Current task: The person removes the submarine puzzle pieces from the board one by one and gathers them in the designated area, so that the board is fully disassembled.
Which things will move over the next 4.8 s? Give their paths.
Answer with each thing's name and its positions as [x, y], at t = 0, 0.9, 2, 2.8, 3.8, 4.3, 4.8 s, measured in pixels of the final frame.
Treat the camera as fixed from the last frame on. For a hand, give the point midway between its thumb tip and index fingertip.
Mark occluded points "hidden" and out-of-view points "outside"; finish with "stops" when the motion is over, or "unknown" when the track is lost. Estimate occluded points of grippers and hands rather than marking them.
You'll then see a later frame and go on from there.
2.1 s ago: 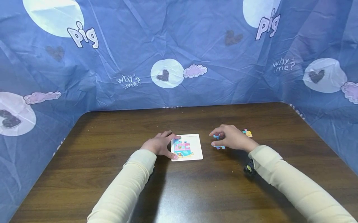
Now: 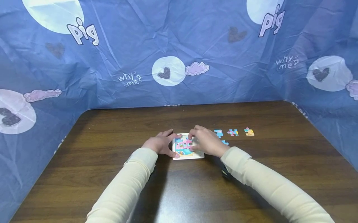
pink puzzle piece: [188, 143] [202, 138] [230, 137] [239, 144] stops
right hand: [188, 144] [200, 137] [228, 137] [236, 143] [235, 143] [229, 139] [216, 139]

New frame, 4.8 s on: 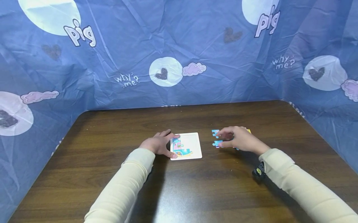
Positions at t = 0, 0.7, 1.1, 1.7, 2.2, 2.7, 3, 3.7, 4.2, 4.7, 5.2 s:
teal and yellow puzzle piece: [186, 152] [186, 152] [186, 152] [186, 152] [186, 152] [186, 151] [187, 150] [189, 148] [192, 145] [202, 142] [217, 138]
right hand: [214, 139] [195, 142] [187, 147] [185, 152] [185, 151] [185, 151] [186, 150] [188, 148] [190, 145] [200, 140] [214, 137]

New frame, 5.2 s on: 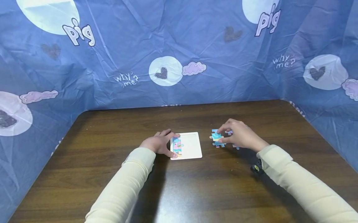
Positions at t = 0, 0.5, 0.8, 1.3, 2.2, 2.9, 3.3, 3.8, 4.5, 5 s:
teal and yellow puzzle piece: [217, 138] [233, 137] [240, 139] [249, 140] [251, 143] stops
right hand: [214, 136] [229, 136] [236, 138] [245, 139] [247, 142] [240, 137] [226, 135] [210, 135] [190, 138] [182, 139]

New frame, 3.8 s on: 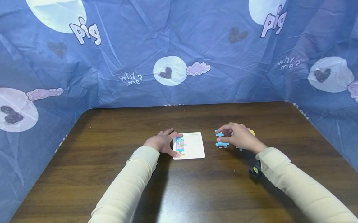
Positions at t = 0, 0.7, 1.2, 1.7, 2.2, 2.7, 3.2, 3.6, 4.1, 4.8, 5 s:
blue corner puzzle piece: [180, 139] [180, 139] [180, 139] [180, 139] [180, 140] [180, 139] [182, 139] [182, 139] [185, 140] [197, 135] [203, 134]
right hand: [214, 135] [193, 137] [185, 139] [180, 141] [180, 140] [181, 141] [183, 140] [182, 140] [186, 140] [197, 134] [202, 133]

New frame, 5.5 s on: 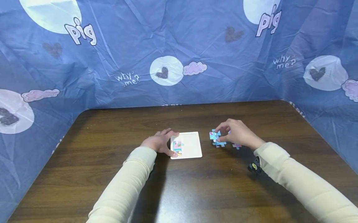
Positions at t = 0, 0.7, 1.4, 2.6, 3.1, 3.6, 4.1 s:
blue corner puzzle piece: [214, 136] [222, 148] [222, 155] stops
right hand: [212, 136] [220, 147] [220, 154] [199, 140] [184, 141] [177, 143] [177, 142]

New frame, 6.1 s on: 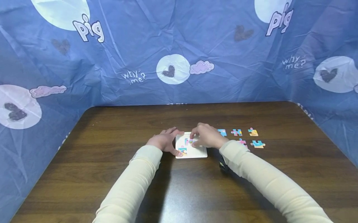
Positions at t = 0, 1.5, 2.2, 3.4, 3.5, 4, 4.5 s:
pink and light blue puzzle piece: [189, 141] [197, 139] [215, 138] [240, 150] [242, 152] [245, 157] [246, 158]
right hand: [190, 141] [196, 138] [213, 138] [237, 149] [238, 150] [240, 155] [241, 155]

